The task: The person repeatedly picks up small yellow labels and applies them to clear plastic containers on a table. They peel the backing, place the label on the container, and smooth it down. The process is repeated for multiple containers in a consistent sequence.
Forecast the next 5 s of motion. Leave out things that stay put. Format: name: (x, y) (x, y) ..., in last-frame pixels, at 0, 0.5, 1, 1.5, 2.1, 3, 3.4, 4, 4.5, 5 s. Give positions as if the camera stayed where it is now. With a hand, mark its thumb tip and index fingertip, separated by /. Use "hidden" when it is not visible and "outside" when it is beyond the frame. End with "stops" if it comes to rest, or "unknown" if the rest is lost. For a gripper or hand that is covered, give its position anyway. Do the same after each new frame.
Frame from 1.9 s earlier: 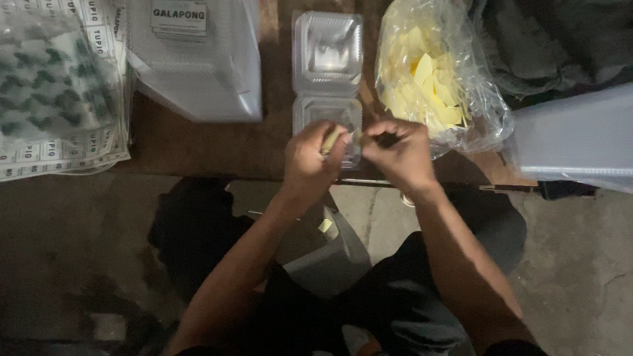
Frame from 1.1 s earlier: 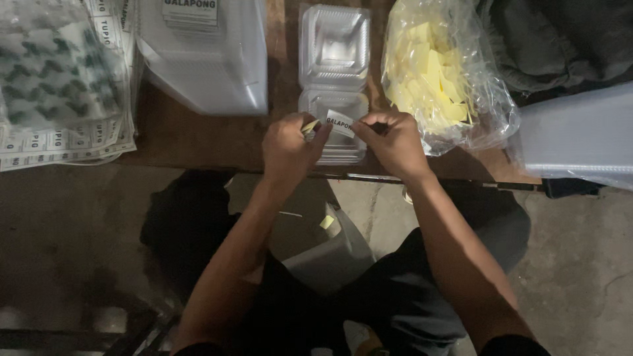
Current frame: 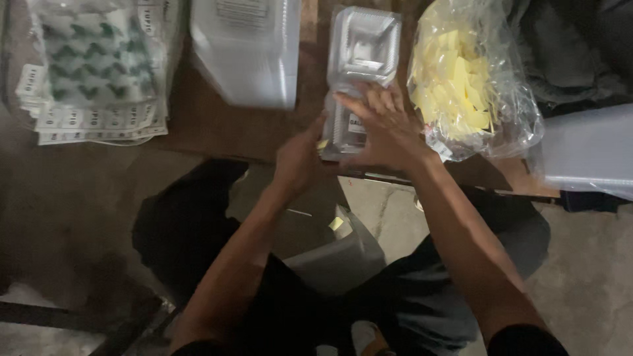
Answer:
clear plastic clamshell container: (361, 84) (389, 56) outside outside outside stops
bunch of yellow-backed labels: (322, 144) (318, 140) (317, 122) (329, 117) (350, 139) (352, 138) (359, 144) (353, 138) (340, 130) (352, 138)
white GALAPONG label: (358, 124) hidden hidden hidden outside stops
white GALAPONG label: hidden hidden hidden hidden hidden (364, 136) (371, 142) (375, 134) (384, 119) (367, 115)
left hand: (344, 167)/(324, 109) (338, 165)/(324, 108) (330, 129)/(340, 120) (353, 114)/(359, 111) (376, 146)/(371, 144) (373, 140)/(373, 139) (379, 144)/(380, 141) (376, 136)/(372, 133) (363, 122)/(363, 128) (368, 134)/(363, 132)
right hand: (342, 166)/(343, 95) (376, 111)/(398, 37) (273, 30)/(280, 17) (375, 130)/(373, 121) (379, 139)/(380, 131) (385, 142)/(382, 135) (385, 142)/(385, 139) (381, 139)/(383, 138) (436, 116)/(433, 114) (373, 140)/(374, 134)

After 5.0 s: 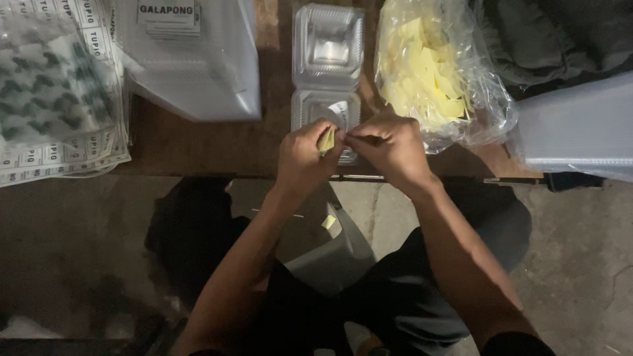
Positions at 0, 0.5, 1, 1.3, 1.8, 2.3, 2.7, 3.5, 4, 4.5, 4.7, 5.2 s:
clear plastic clamshell container: (327, 87) (327, 87) (327, 87) (327, 87) (325, 86) (321, 89) (221, 49) (184, 21) outside stops
stack of open clear plastic containers: (327, 90) (327, 90) (327, 90) (327, 90) (327, 90) (334, 91) (327, 105) (327, 91) stops
bunch of yellow-backed labels: (326, 139) (309, 128) (312, 126) (313, 124) (298, 149) (298, 152) (290, 136) (310, 113) (323, 126) (327, 131) stops
white GALAPONG label: (338, 114) (336, 124) (331, 128) (327, 129) (324, 128) hidden hidden hidden (153, 3) stops
white GALAPONG label: hidden hidden hidden hidden hidden hidden hidden (335, 105) (336, 122) (337, 127) (338, 124) (339, 130)
left hand: (342, 134)/(337, 131) (334, 125)/(322, 137) (325, 127)/(313, 122) (323, 129)/(312, 129) (315, 163)/(293, 108) (313, 165)/(299, 116) (315, 147)/(294, 128) (334, 113)/(339, 110) (343, 128)/(343, 124) (344, 134)/(340, 131) (345, 134)/(345, 128) (345, 136)/(343, 138)
right hand: (348, 139)/(348, 133) (353, 132)/(353, 130) (349, 123)/(355, 125) (344, 125)/(352, 125) (318, 144)/(322, 101) (333, 140)/(342, 83) (233, 88)/(244, 13) (353, 121)/(349, 109) (362, 136)/(357, 124) (354, 143)/(353, 129) stops

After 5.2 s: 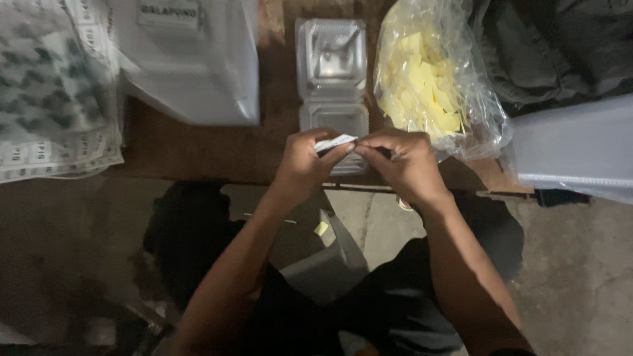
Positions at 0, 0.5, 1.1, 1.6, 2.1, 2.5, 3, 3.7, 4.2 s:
bunch of yellow-backed labels: (332, 144) (342, 151) (322, 137) (330, 144) (328, 140) (333, 144) (329, 141) (319, 137) (325, 134)
white GALAPONG label: (344, 140) (352, 149) (350, 131) (344, 124) (347, 122) (345, 125) (345, 129) (340, 136) (341, 135)
yellow backing paper strip: hidden hidden hidden hidden (352, 138) (356, 142) (423, 64) stops
left hand: (350, 147)/(348, 148) (357, 156)/(355, 149) (342, 140)/(338, 133) (347, 140)/(348, 136) (346, 140)/(343, 138) (351, 144)/(350, 143) (343, 141)/(344, 140) (335, 140)/(323, 139) (330, 138)/(325, 127)
right hand: (362, 151)/(359, 144) (359, 154)/(358, 148) (364, 142)/(365, 144) (374, 146)/(372, 140) (363, 145)/(361, 137) (363, 148)/(359, 144) (389, 133)/(388, 126) (354, 136)/(360, 138) (350, 129)/(369, 122)

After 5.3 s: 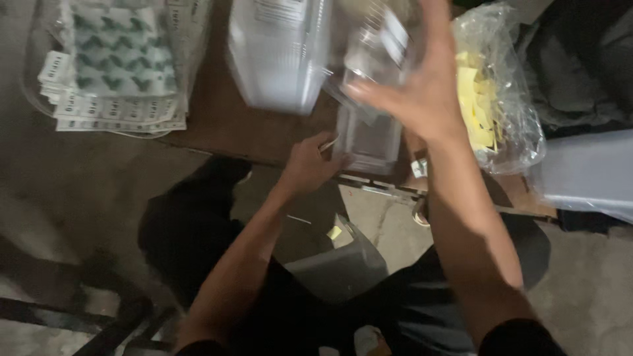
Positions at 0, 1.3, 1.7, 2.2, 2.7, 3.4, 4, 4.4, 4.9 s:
clear plastic clamshell container: (376, 44) outside stops
bunch of yellow-backed labels: (327, 145) (369, 126) (353, 133) (336, 111) (347, 139) (362, 140) (356, 133) hidden hidden
white GALAPONG label: (394, 38) outside outside outside outside outside outside outside hidden
white GALAPONG label: hidden (382, 123) (371, 132) (360, 115) (371, 123) (387, 137) (380, 121) (375, 136) (373, 138)
left hand: (351, 160)/(340, 136) (381, 140)/(386, 139) (356, 141)/(360, 133) (362, 118)/(361, 119) (367, 139)/(361, 138) (381, 135)/(375, 132) (383, 132)/(371, 133) (367, 138)/(353, 136) (367, 142)/(353, 141)
right hand: (360, 92)/(393, 12) (397, 143)/(394, 138) (395, 152)/(399, 141) (396, 148)/(394, 144) (394, 153)/(395, 147) (394, 147)/(399, 139) (395, 137)/(395, 138) (388, 140)/(392, 141) (385, 139)/(391, 140)

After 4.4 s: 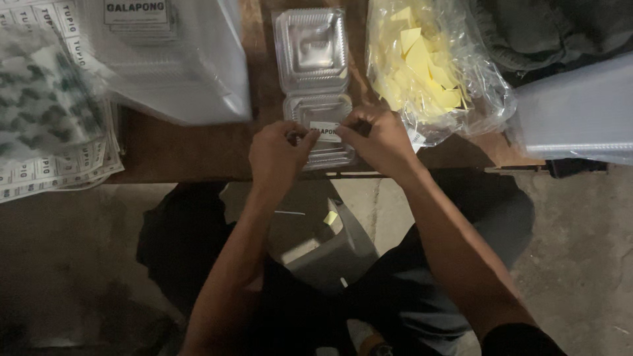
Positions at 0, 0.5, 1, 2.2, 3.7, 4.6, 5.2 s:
clear plastic clamshell container: (315, 92) (315, 92) (315, 92) (329, 83) (323, 84) (206, 13) outside
stack of open clear plastic containers: (315, 95) (315, 95) (315, 95) (330, 87) (327, 84) (292, 75) (290, 59)
bunch of yellow-backed labels: hidden hidden hidden (287, 157) (272, 152) (277, 148) hidden
white GALAPONG label: (325, 132) (324, 133) (321, 134) hidden (321, 122) (226, 69) outside
left hand: (316, 136)/(305, 136) (318, 140)/(306, 141) (310, 142)/(307, 126) (304, 159)/(312, 147) (290, 149)/(288, 150) (288, 146)/(286, 146) (280, 137)/(285, 137)
right hand: (339, 132)/(344, 132) (337, 132)/(344, 129) (335, 120)/(351, 112) (312, 150)/(307, 108) (318, 157)/(302, 108) (189, 66)/outside (271, 71)/(281, 15)

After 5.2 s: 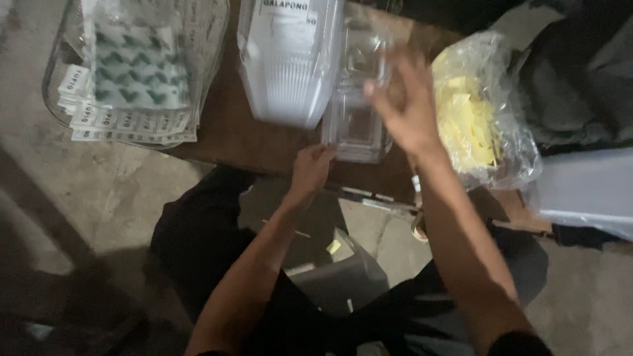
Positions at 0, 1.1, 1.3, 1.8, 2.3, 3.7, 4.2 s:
stack of open clear plastic containers: (358, 91) (388, 118) stops
bunch of yellow-backed labels: hidden (354, 137) (370, 142) (382, 146) (374, 152) (383, 162) (388, 160)
white GALAPONG label: hidden hidden (380, 144) (401, 145) (387, 153) (395, 163) (397, 160)
left hand: (332, 151)/(333, 153) (359, 145)/(367, 125) (379, 142)/(385, 136) (397, 153)/(396, 147) (392, 159)/(392, 155) (401, 167)/(399, 162) (405, 162)/(396, 161)
right hand: (362, 93)/(381, 56) (390, 158)/(400, 134) (396, 157)/(396, 146) (405, 157)/(413, 149) (409, 164)/(407, 157) (404, 170)/(401, 165) (402, 166)/(401, 159)

